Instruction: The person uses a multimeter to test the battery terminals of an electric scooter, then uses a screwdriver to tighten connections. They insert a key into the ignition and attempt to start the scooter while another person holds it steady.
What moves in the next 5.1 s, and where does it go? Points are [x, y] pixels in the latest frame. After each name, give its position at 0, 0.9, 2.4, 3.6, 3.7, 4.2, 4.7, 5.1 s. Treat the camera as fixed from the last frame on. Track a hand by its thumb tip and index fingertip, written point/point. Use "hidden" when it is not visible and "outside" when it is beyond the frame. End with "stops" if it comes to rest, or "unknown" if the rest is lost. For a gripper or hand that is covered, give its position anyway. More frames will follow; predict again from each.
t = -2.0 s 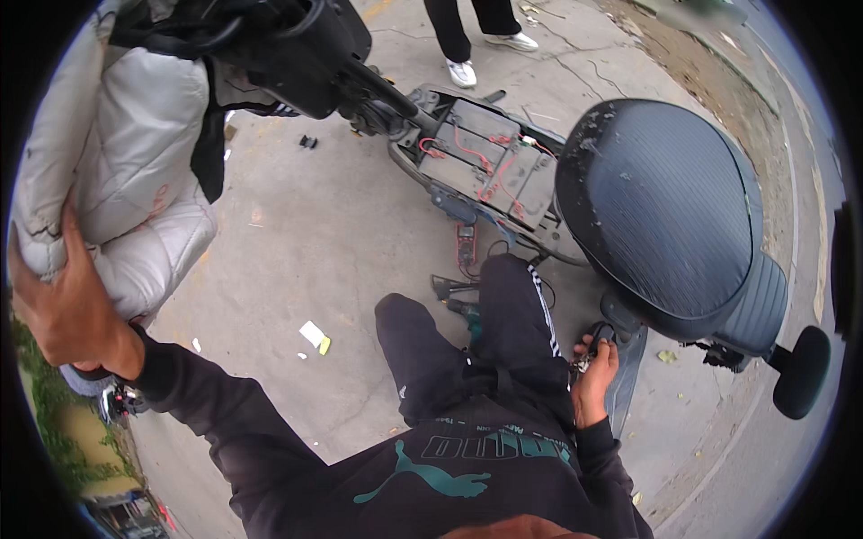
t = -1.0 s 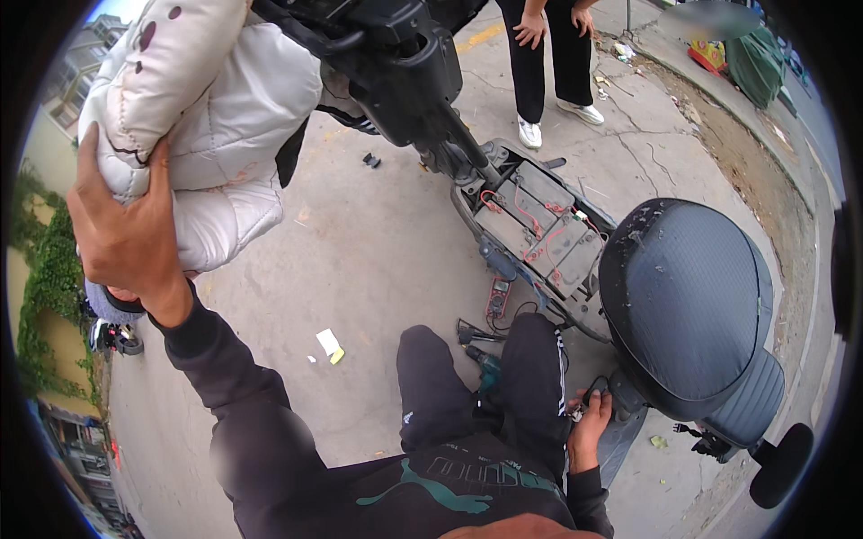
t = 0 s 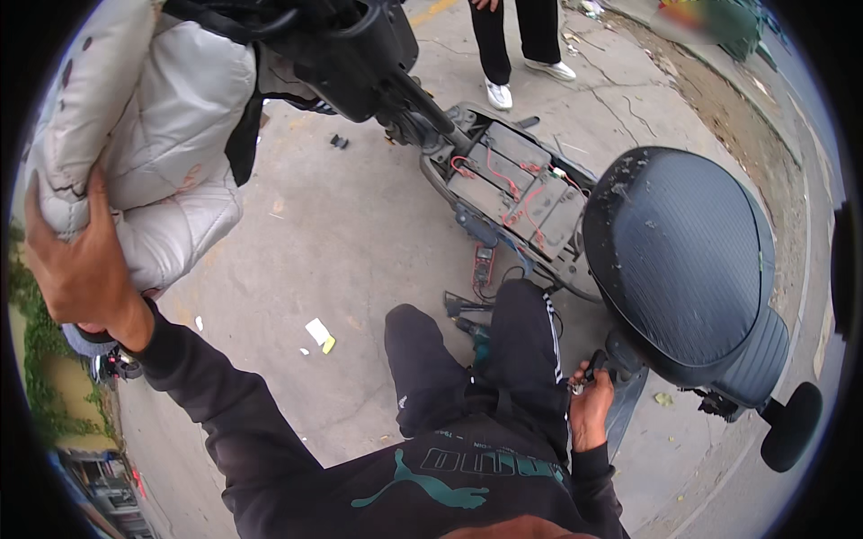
bunch of keys with black fob: [588, 373] [585, 366] [587, 357] [587, 355] [589, 355] [584, 352] stops
left hand: [90, 158]/[43, 169] [107, 155]/[44, 156] unknown
right hand: [596, 370]/[593, 360] [600, 357]/[600, 352] [600, 350]/[594, 346] [599, 350]/[596, 345] [598, 349]/[594, 345] [594, 345]/[589, 341] stops

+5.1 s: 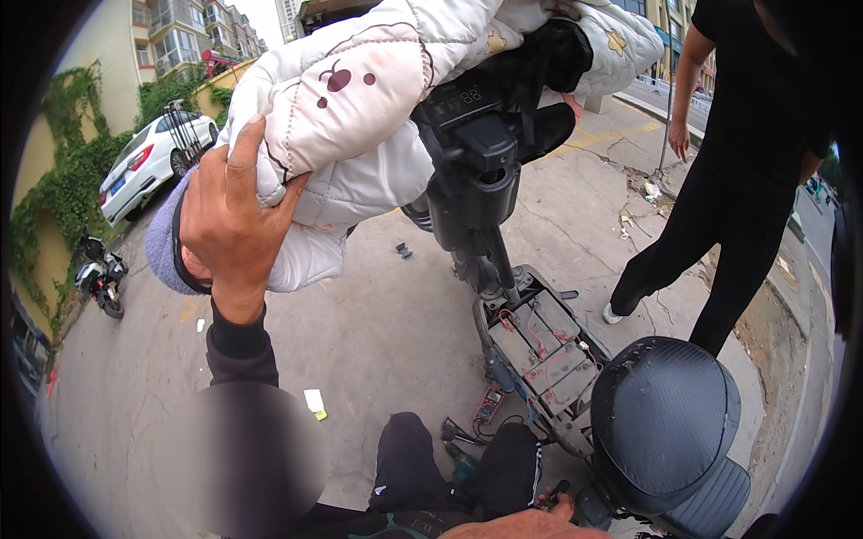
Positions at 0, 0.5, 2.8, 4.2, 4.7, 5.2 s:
bunch of keys with black fob: [552, 496] [550, 493] [570, 500] [563, 508] [582, 524] [587, 535]
right hand: [563, 494]/[557, 491] [559, 491]/[550, 488] [569, 502]/[577, 492] [567, 508]/[570, 499] [596, 520]/[589, 516] [607, 531]/[601, 525]

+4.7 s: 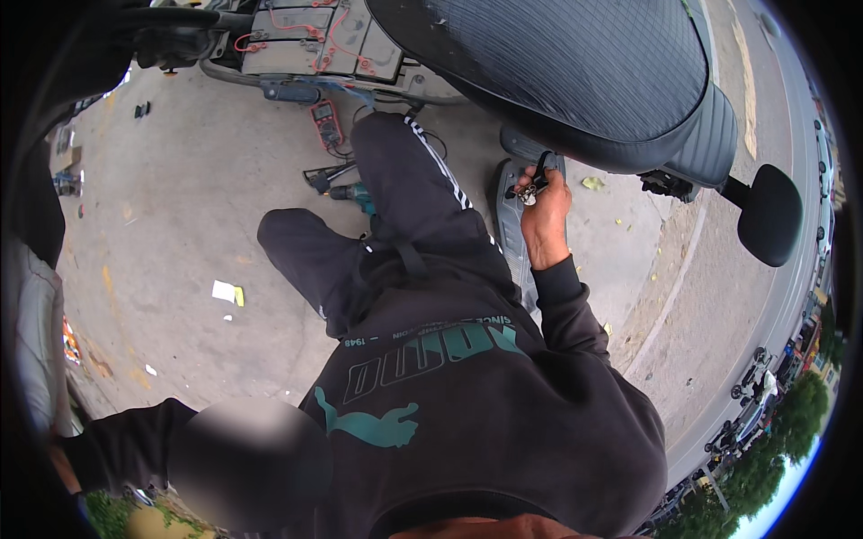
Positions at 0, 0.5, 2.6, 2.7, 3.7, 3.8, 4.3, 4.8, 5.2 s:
bunch of keys with black fob: [534, 182] [550, 194] [145, 5] outside hidden hidden hidden outside hidden
right hand: [547, 171]/[535, 168] [571, 181]/[558, 175] unknown

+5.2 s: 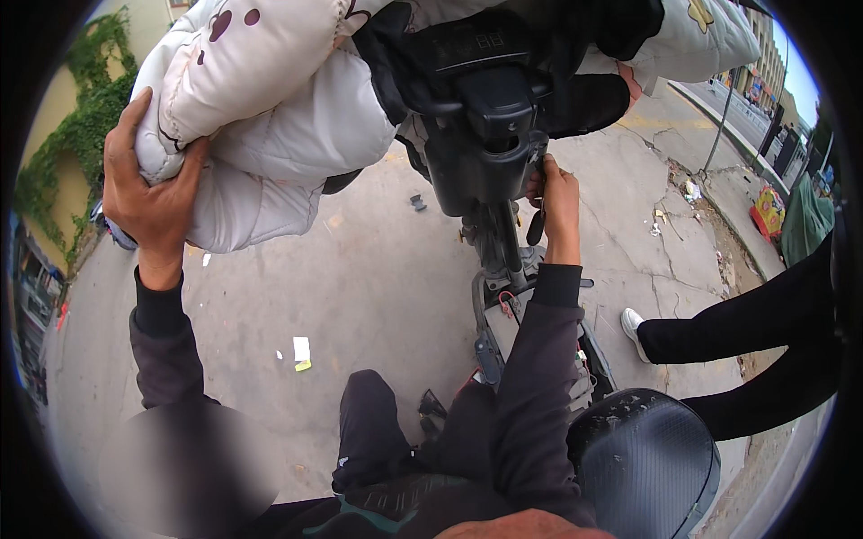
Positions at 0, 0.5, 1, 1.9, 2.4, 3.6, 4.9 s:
bunch of keys with black fob: [538, 199] [541, 179] [546, 172] [536, 181] [545, 168] [548, 182] [572, 200]
right hand: [546, 154]/[533, 176] [546, 164]/[543, 171] [544, 164]/[550, 166] [539, 164]/[545, 163] [543, 160]/[545, 170] [576, 202]/[543, 187] [580, 203]/[579, 199]

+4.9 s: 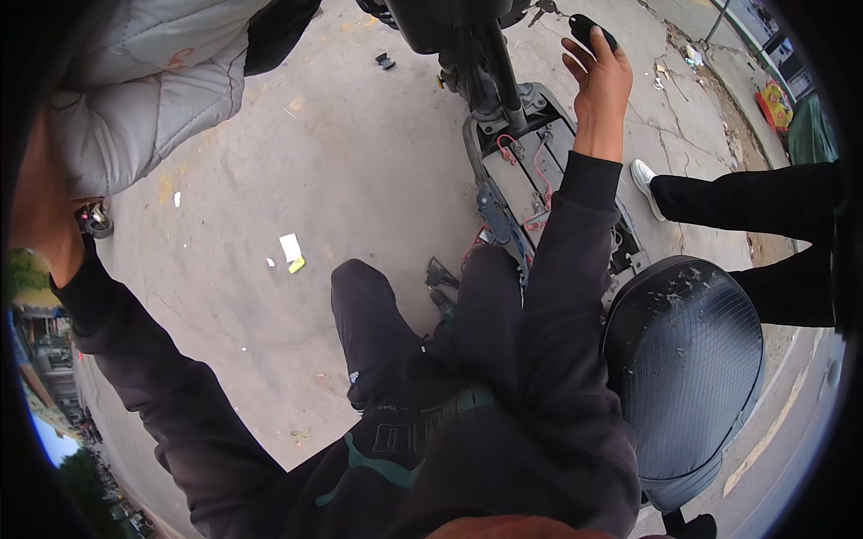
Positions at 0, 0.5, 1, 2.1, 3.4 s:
right hand: [589, 27]/[585, 25] [478, 159]/[487, 144] [581, 214]/[598, 191] [595, 251]/[601, 244] [462, 480]/[451, 487]

